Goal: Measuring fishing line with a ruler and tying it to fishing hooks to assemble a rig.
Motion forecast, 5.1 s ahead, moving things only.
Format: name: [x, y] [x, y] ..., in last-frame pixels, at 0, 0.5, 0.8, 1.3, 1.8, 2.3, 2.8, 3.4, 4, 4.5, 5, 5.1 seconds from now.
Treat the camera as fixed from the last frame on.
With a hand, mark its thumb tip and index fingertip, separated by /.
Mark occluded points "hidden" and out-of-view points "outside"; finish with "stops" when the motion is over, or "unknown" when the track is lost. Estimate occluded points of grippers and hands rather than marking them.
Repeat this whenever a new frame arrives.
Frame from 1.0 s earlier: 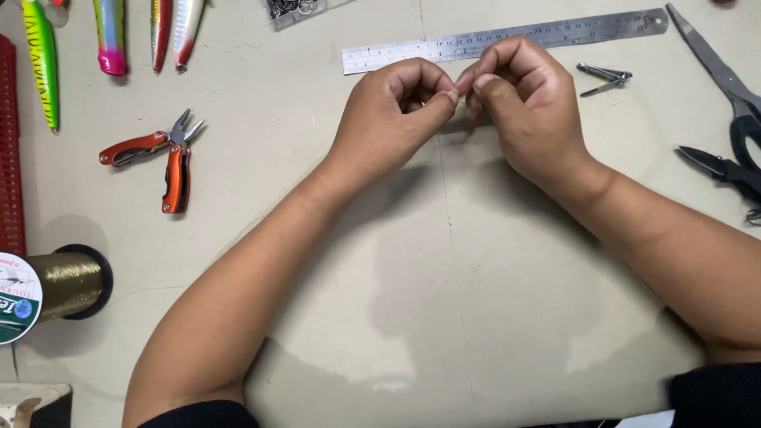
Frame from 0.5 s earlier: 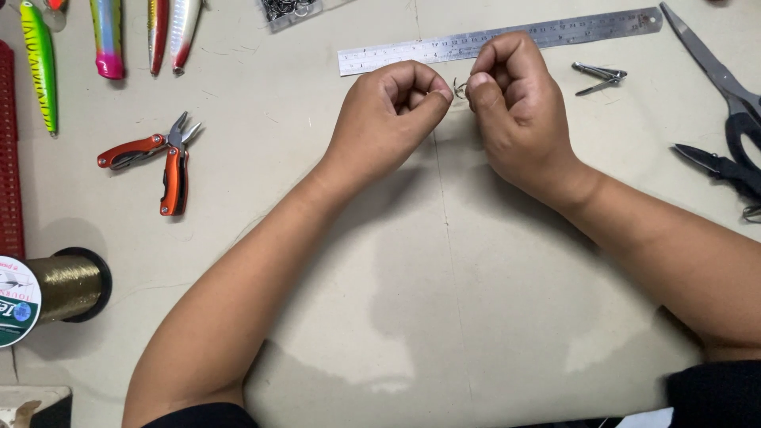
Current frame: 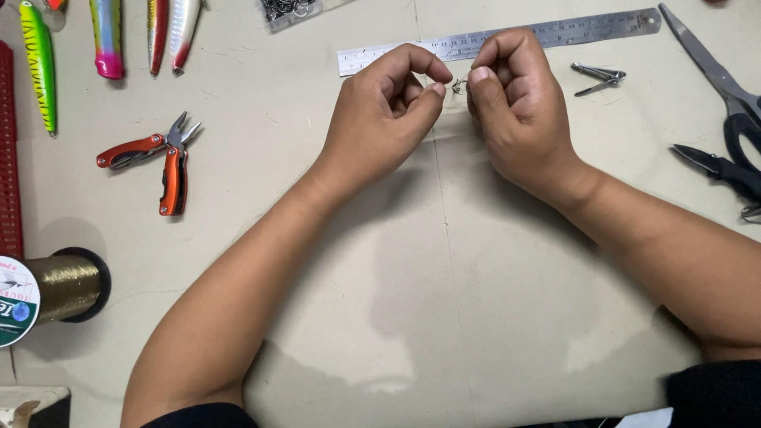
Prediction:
small metal fishing hook: [459, 86] [460, 85] [460, 84] [458, 83] [463, 105] [467, 125] [471, 143] stops
left hand: [437, 91]/[443, 89] [441, 91]/[445, 100] [440, 90]/[446, 93] [437, 90]/[441, 96] [424, 84]/[427, 93] [424, 85]/[431, 93] [421, 86]/[427, 100] [426, 86]/[423, 106] [436, 94]/[436, 98] [432, 95]/[435, 96] [440, 100]/[432, 95] [438, 98]/[433, 97]
right hand: [477, 69]/[482, 71] [474, 72]/[480, 73] [475, 75]/[481, 74] [479, 74]/[482, 69] [448, 90]/[451, 86] [463, 87]/[467, 93] [461, 84]/[455, 96] [452, 88]/[454, 98] [462, 79]/[465, 86] [464, 79]/[469, 88] [460, 84]/[462, 88] [458, 86]/[462, 90]

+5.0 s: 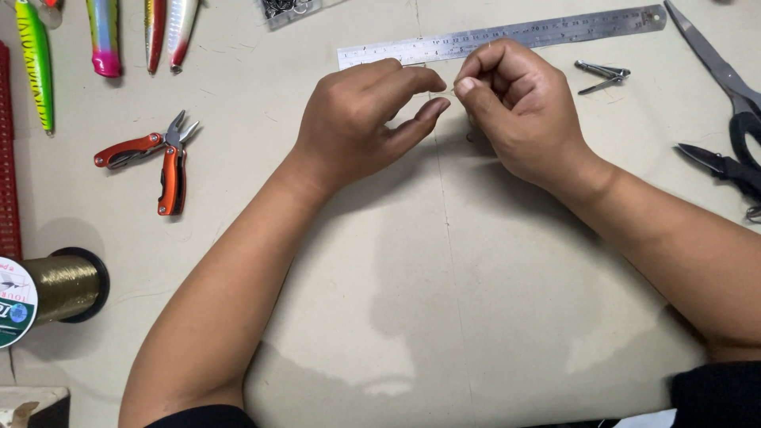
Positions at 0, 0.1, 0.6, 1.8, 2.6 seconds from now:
left hand: [442, 97]/[434, 92] [439, 94]/[435, 93] [419, 92]/[433, 85] [422, 82]/[422, 101] [418, 84]/[419, 100]
right hand: [462, 80]/[464, 85] [460, 82]/[464, 87] [458, 83]/[460, 87] [450, 89]/[451, 96] [464, 86]/[465, 95]

